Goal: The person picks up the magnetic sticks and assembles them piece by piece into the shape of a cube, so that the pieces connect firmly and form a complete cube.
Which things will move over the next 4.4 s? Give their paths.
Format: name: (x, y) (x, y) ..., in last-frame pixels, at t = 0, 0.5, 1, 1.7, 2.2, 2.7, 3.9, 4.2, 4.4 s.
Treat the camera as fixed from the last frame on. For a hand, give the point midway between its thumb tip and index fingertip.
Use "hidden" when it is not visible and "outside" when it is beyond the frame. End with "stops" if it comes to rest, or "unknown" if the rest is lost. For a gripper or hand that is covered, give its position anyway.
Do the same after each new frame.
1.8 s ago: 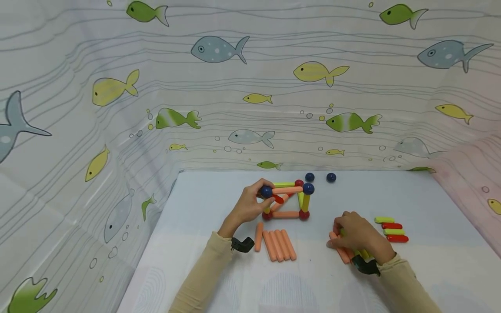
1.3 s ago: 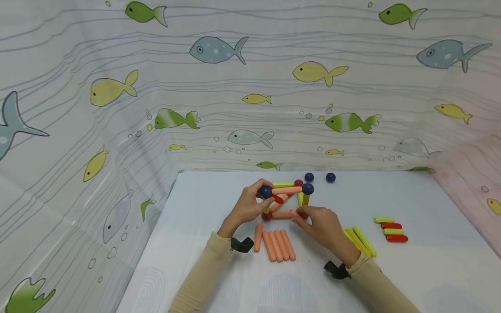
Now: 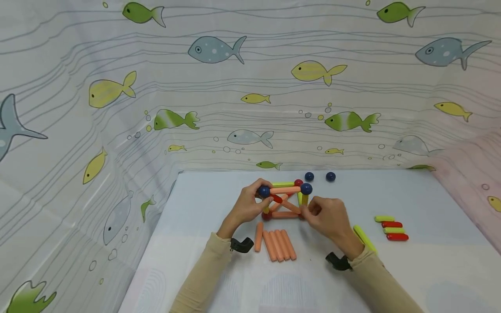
magnetic stick-and-ball cube frame: (285, 200) (285, 200) (286, 199) (287, 194) (290, 192) (295, 192) (292, 195) (289, 193) (286, 194)
long peach magnetic stick: (290, 206) (290, 206) (282, 211) hidden hidden (290, 193) (288, 195) stops
left hand: (269, 194) (265, 202) (258, 199) (262, 193) (289, 193) (289, 198) (279, 212) stops
right hand: (299, 209) (298, 215) (289, 226) (280, 225) (280, 248) (288, 243) (301, 191) (297, 189) (293, 188)

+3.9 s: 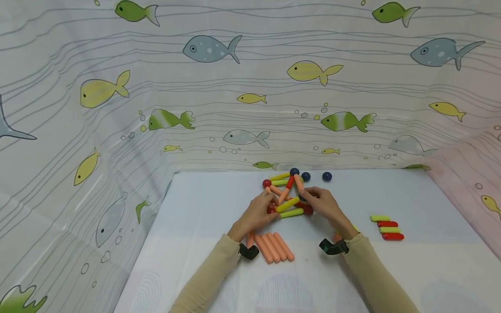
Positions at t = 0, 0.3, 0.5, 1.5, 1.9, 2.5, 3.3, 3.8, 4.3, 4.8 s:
magnetic stick-and-ball cube frame: (289, 195) (286, 194) (283, 194) (283, 193) (281, 193) (277, 193) stops
left hand: (276, 212) (275, 212) (274, 212) (274, 172) (271, 171) (267, 173) (266, 170) (253, 187) (271, 209) (272, 211)
right hand: (298, 191) (294, 189) (290, 188) (286, 189) (281, 191) (271, 191) (270, 190) (270, 190) (267, 188) (266, 186)

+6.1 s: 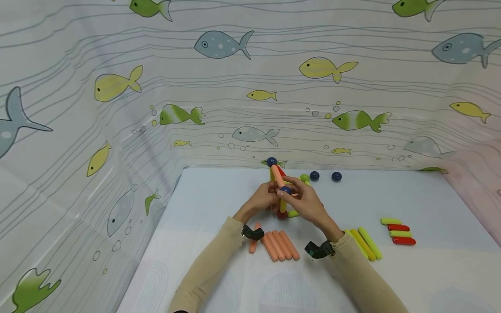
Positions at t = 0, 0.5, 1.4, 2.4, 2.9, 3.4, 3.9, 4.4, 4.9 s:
left hand: (280, 194) (277, 180) (273, 179) (268, 173) (269, 173) (273, 176) (272, 175) (270, 173) (268, 172)
right hand: (275, 185) (276, 186) (275, 187) (276, 187) (274, 190) (287, 195) (305, 211) (294, 216) (293, 210)

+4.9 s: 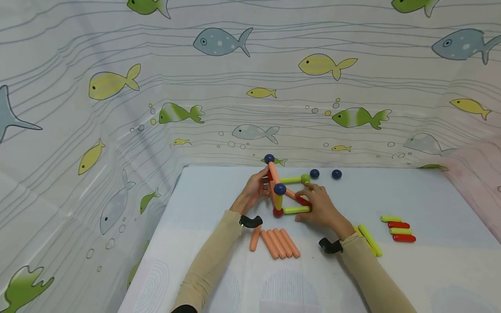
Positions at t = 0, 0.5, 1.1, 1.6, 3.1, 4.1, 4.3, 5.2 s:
long peach magnetic stick: (290, 243) (290, 243) (290, 243) (290, 243) (290, 243) (297, 241) (297, 236) (298, 187)
left hand: (268, 170) (267, 170) (258, 168) (264, 166) (276, 183) (271, 188) stops
right hand: (293, 208) (295, 210) (275, 201) (262, 206) (284, 235) (299, 248) (301, 242) (301, 189)

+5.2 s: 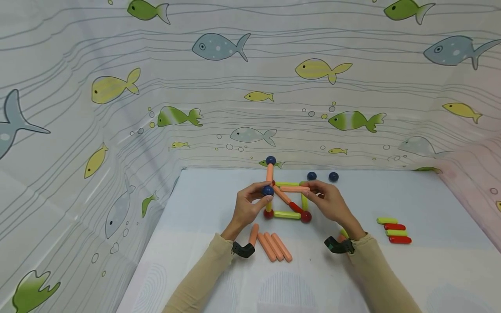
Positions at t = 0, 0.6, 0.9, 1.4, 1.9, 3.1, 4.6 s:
dark blue magnetic ball: (312, 176) (312, 176) (312, 176) (312, 176) (312, 176) (305, 175) (308, 191)
right hand: (298, 191) (293, 189) (291, 191) (292, 193) (315, 183) (302, 183) (300, 192)

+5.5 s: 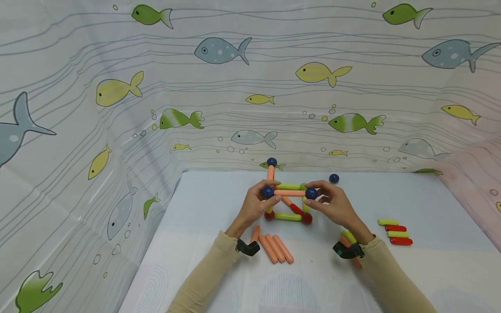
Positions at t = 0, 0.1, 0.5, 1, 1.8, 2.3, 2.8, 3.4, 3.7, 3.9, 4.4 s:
long peach magnetic stick: (283, 249) (283, 249) (283, 249) (283, 249) (283, 249) (283, 249) (289, 249) (312, 210) (308, 209) stops
right hand: (302, 195) (302, 195) (301, 195) (302, 195) (303, 198) (291, 244) (289, 255) (308, 214) (305, 211) (305, 211) (301, 212)

